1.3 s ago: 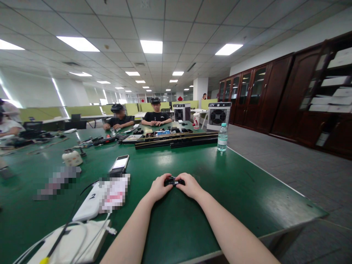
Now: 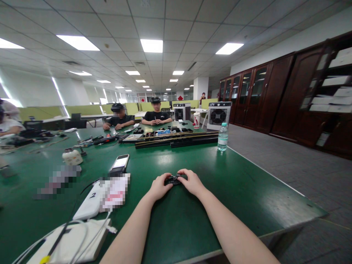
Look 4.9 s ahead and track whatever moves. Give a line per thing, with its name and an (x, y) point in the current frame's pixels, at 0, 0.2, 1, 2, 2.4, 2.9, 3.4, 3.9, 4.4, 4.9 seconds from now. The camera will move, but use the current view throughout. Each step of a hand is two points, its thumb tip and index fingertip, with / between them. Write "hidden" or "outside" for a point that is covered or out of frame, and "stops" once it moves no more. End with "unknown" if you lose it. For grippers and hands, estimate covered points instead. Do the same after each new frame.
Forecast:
small mouse scroll wheel part: (178, 175) (178, 175) (182, 170) (184, 169) (184, 169) (184, 169) (184, 169) (183, 169) (181, 172) (176, 181)
right hand: (179, 178)/(176, 174) (180, 177)/(177, 173) (182, 172)/(182, 167) (184, 171)/(183, 167) (184, 171)/(183, 167) (184, 171)/(183, 167) (184, 171)/(183, 167) (183, 172)/(182, 168) (181, 174)/(179, 171) (177, 183)/(174, 180)

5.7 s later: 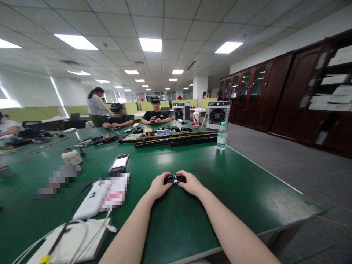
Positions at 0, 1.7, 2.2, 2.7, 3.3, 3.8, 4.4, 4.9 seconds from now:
small mouse scroll wheel part: (175, 180) (176, 181) (176, 181) (175, 180) (176, 180) (175, 180) (176, 175) (181, 169)
left hand: (170, 184)/(171, 175) (154, 168)/(158, 165) (172, 185)/(172, 173) stops
right hand: (179, 184)/(175, 175) (179, 184)/(175, 176) (179, 184)/(175, 176) (179, 184)/(175, 176) (178, 184)/(175, 178) (178, 184)/(175, 180) (178, 178)/(176, 174) (181, 172)/(180, 168)

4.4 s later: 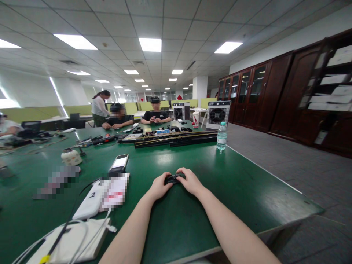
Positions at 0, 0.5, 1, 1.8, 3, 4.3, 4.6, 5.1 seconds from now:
small mouse scroll wheel part: (176, 175) (181, 168) (182, 166) (184, 166) (180, 171) (174, 180) stops
right hand: (178, 178)/(176, 174) (180, 172)/(180, 168) (182, 170)/(182, 166) (183, 170)/(183, 165) (181, 174)/(179, 170) (177, 183)/(173, 180) (176, 183)/(173, 180) (182, 182)/(176, 175)

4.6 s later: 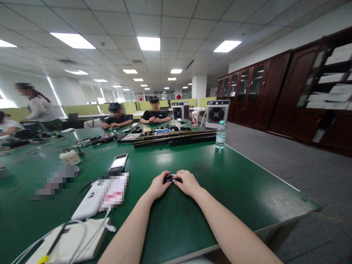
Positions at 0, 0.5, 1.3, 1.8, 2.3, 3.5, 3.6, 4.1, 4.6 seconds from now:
right hand: (175, 182)/(173, 180) (181, 181)/(175, 174) stops

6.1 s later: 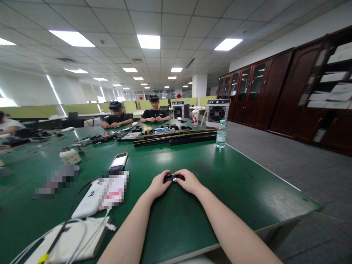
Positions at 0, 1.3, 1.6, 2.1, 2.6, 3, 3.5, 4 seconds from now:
small mouse scroll wheel part: (174, 179) (175, 178) (175, 178) (175, 174) (179, 169) (181, 168) (184, 166) (184, 166)
right hand: (177, 179)/(173, 175) (176, 182)/(173, 178) (176, 182)/(173, 178) (176, 177)/(174, 174) (179, 172)/(178, 168) (181, 170)/(180, 165) (184, 167)/(183, 164) (184, 167)/(184, 165)

